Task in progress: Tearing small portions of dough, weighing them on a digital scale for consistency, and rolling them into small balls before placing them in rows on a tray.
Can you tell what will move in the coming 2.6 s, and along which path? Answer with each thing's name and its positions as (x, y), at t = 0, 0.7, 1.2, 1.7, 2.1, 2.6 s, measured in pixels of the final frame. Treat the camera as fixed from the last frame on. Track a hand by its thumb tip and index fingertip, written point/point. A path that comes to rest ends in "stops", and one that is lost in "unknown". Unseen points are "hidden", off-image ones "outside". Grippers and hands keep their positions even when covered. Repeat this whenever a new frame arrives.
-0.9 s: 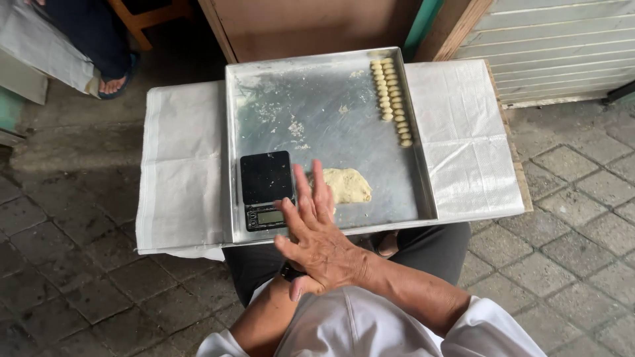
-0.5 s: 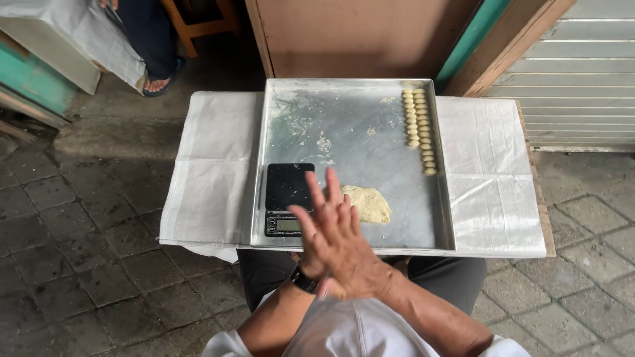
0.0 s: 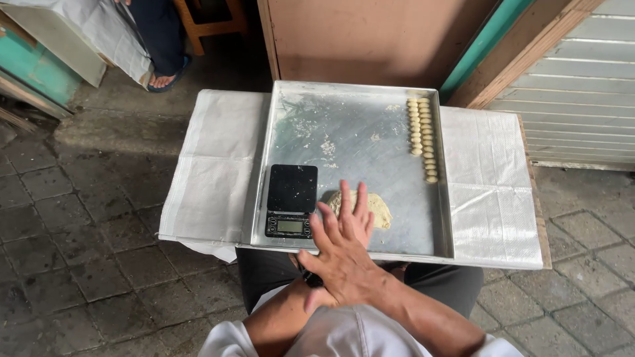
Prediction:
left hand: (315, 213)/(333, 181) (296, 205)/(335, 174) (293, 205)/(322, 173) (284, 208)/(315, 175) (308, 214)/(343, 184) (288, 210)/(318, 172)
right hand: (308, 314)/(290, 250) (329, 254)/(333, 193) (326, 257)/(326, 196) (322, 255)/(329, 193) (324, 244)/(327, 181) (323, 250)/(331, 191)

